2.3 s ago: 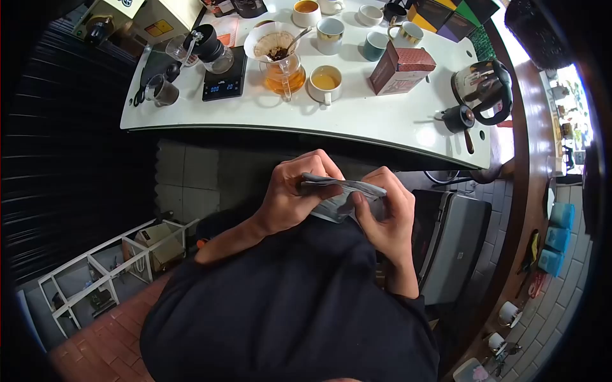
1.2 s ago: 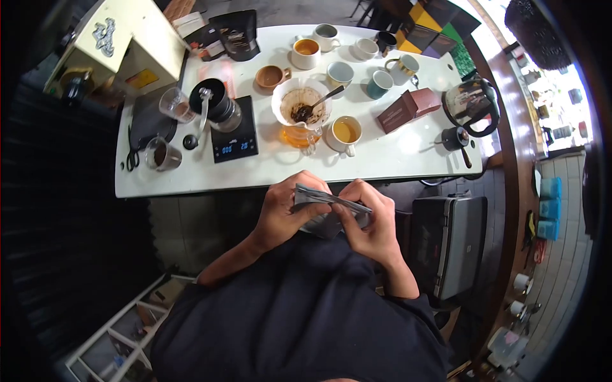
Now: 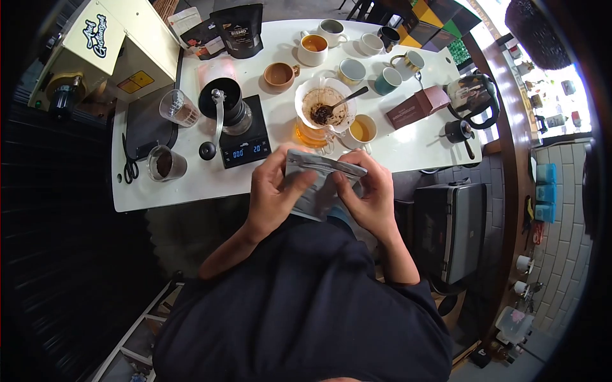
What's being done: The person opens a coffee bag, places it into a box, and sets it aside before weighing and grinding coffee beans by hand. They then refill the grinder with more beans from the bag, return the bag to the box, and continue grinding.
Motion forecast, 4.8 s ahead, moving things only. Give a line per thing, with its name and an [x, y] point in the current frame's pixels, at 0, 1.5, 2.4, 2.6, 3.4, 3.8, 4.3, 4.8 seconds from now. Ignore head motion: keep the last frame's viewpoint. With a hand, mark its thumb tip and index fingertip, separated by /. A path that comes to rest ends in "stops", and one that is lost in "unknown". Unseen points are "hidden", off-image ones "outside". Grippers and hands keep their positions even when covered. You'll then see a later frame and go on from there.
silver-white coffee bag: [320, 181] [453, 57] [456, 62] [430, 92] [393, 200] [437, 181] [468, 152] [477, 140]
left hand: [309, 165]/[309, 153] [374, 151]/[368, 148] [462, 147]/[384, 58] [411, 168]/[380, 123] [371, 176]/[381, 170] [439, 196]/[426, 161] [485, 125]/[474, 90] [441, 105]/[442, 86]
right hand: [334, 178]/[339, 168] [469, 45]/[468, 38] [499, 12]/[488, 1] [471, 45]/[458, 27] [401, 196]/[397, 196] [450, 198]/[439, 161] [475, 164]/[469, 147] [481, 154]/[480, 135]

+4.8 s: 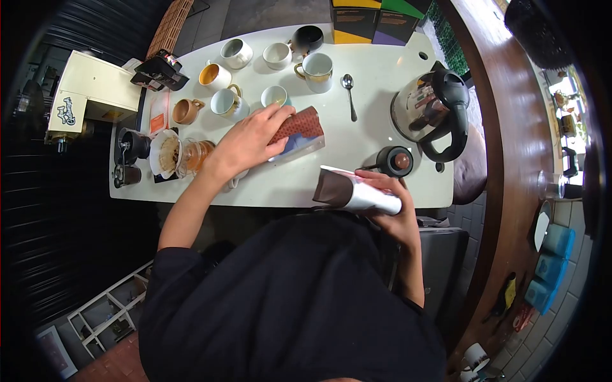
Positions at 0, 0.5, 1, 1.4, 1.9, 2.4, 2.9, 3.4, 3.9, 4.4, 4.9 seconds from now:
silver-white coffee bag: [354, 192] [298, 133] [284, 137] [287, 135] [284, 137] [293, 139] [291, 143] [297, 145] [294, 161] [276, 149] [300, 133]
red patterned coffee box: [297, 135] [271, 107] [265, 113] [286, 115] [283, 117] [289, 123] [296, 127] [304, 155] [295, 154] [303, 141] [310, 124]
left hand: [283, 138]/[289, 108] [269, 111]/[274, 101] [294, 180]/[248, 131] [290, 164]/[253, 137] [292, 160]/[253, 120] [292, 168]/[273, 131] [293, 165]/[276, 134] [291, 161]/[278, 138] [297, 166]/[280, 141] [291, 162]/[266, 131] [296, 156]/[277, 127]
right hand: [361, 214]/[364, 184] [313, 147]/[309, 126] [309, 154]/[289, 127] [321, 142]/[301, 121] [314, 136]/[287, 120] [312, 135]/[299, 119] [317, 142]/[303, 125] [331, 143]/[322, 137] [318, 159]/[318, 156] [309, 162]/[288, 156] [324, 116]/[329, 92]

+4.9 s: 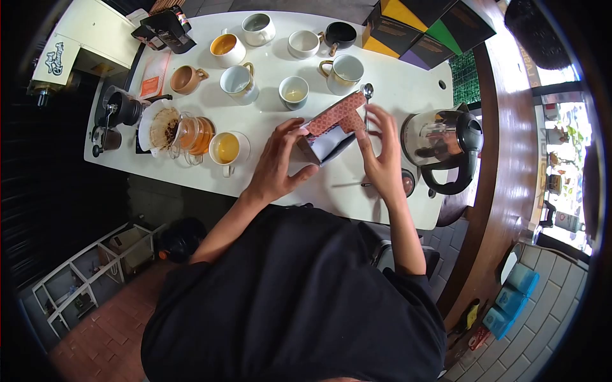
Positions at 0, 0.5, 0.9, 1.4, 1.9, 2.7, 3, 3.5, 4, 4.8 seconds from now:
red patterned coffee box: [332, 131] [318, 145] [313, 140] [311, 143] [311, 144] [312, 145] [315, 148] [418, 85] [169, 12] [123, 59]
left hand: [316, 164]/[305, 130] [322, 169]/[289, 128] [311, 164]/[292, 131] [311, 169]/[297, 132] [299, 159]/[299, 132] [299, 159]/[300, 130] [315, 177]/[295, 130] [283, 169]/[272, 142] [245, 213]/[246, 205] [139, 195]/[143, 192]
right hand: [358, 131]/[368, 108] [351, 127]/[346, 103] [343, 148]/[337, 134] [327, 155]/[325, 134] [329, 162]/[324, 146] [321, 168]/[318, 157] [331, 173]/[328, 141] [434, 114]/[465, 75] [147, 8]/outside [117, 56]/[103, 53]

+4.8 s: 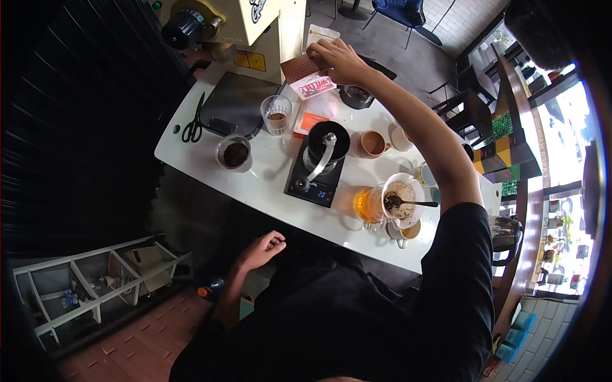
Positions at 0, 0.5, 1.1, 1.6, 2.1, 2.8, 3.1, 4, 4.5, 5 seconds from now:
red patterned coffee box: [309, 75] [294, 80] stops
black hand-crank coffee grinder: [326, 148] [326, 148] [326, 148] [326, 148] [326, 146] [328, 147] [327, 146] [322, 144] [278, 134] [250, 162]
left hand: [285, 245]/[283, 241] [264, 236]/[264, 233] [269, 221]/[268, 218] [313, 179]/[296, 142] [334, 169]/[329, 138] [332, 169]/[329, 141] [332, 170]/[329, 141] [333, 163]/[330, 143] [300, 161]/[294, 141] [271, 186]/[267, 149]
right hand: [327, 73]/[312, 53] [310, 72]/[293, 58] [326, 64]/[316, 53] [372, 264]/[369, 252] [331, 218]/[330, 203] [296, 213]/[297, 192] [318, 219]/[325, 199] [311, 223]/[318, 205] [307, 213]/[314, 194] [318, 220]/[330, 200]

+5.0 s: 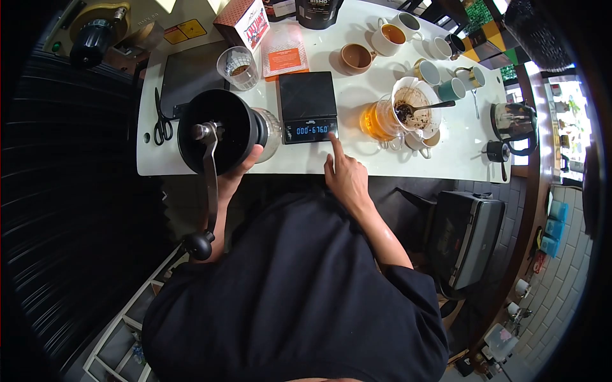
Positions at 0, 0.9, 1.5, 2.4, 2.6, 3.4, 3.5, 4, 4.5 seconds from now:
black hand-crank coffee grinder: [227, 133] [216, 152] [295, 168] [418, 272] [406, 276] [448, 259] [435, 276] [438, 264] [434, 252]
left hand: [263, 148]/[240, 109] [251, 164]/[230, 134] [295, 193]/[295, 165] [386, 285]/[409, 258] [378, 289]/[393, 254] [420, 272]/[425, 241] [420, 279]/[427, 241] [421, 283]/[437, 257] [422, 265]/[429, 241]
right hand: [331, 159]/[335, 133] [297, 152]/[293, 129] [300, 233]/[294, 218] [394, 253]/[394, 239] [433, 227]/[433, 217] [416, 308]/[421, 301] [412, 276]/[412, 261] [455, 200]/[454, 190] [462, 274]/[465, 273]

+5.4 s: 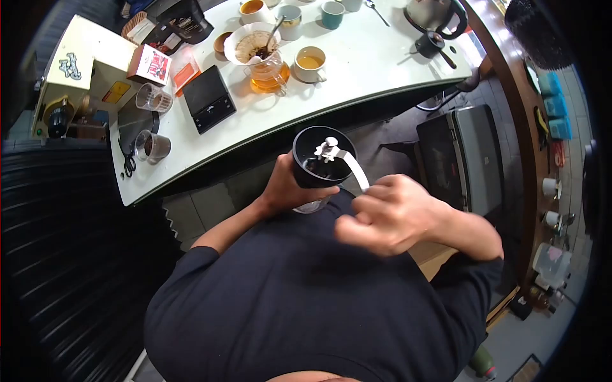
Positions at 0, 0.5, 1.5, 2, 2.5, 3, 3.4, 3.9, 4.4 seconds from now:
black hand-crank coffee grinder: [321, 163] [300, 176] [306, 184] [302, 169] [285, 181] [280, 176] [312, 152] [279, 156] [308, 182]
left hand: [334, 188]/[328, 163] [316, 208]/[308, 166] [312, 207]/[312, 175] [312, 190]/[310, 165] [301, 208]/[290, 175] [300, 207]/[288, 175] [309, 189]/[304, 162] [299, 175]/[295, 156] [309, 199]/[307, 164]
right hand: [364, 220]/[365, 224] [357, 121]/[348, 114] [273, 94]/[247, 75] [283, 242]/[279, 243] [344, 148]/[331, 134] [340, 148]/[329, 134] [240, 224]/[222, 217] [317, 173]/[303, 161] [334, 110]/[314, 94]

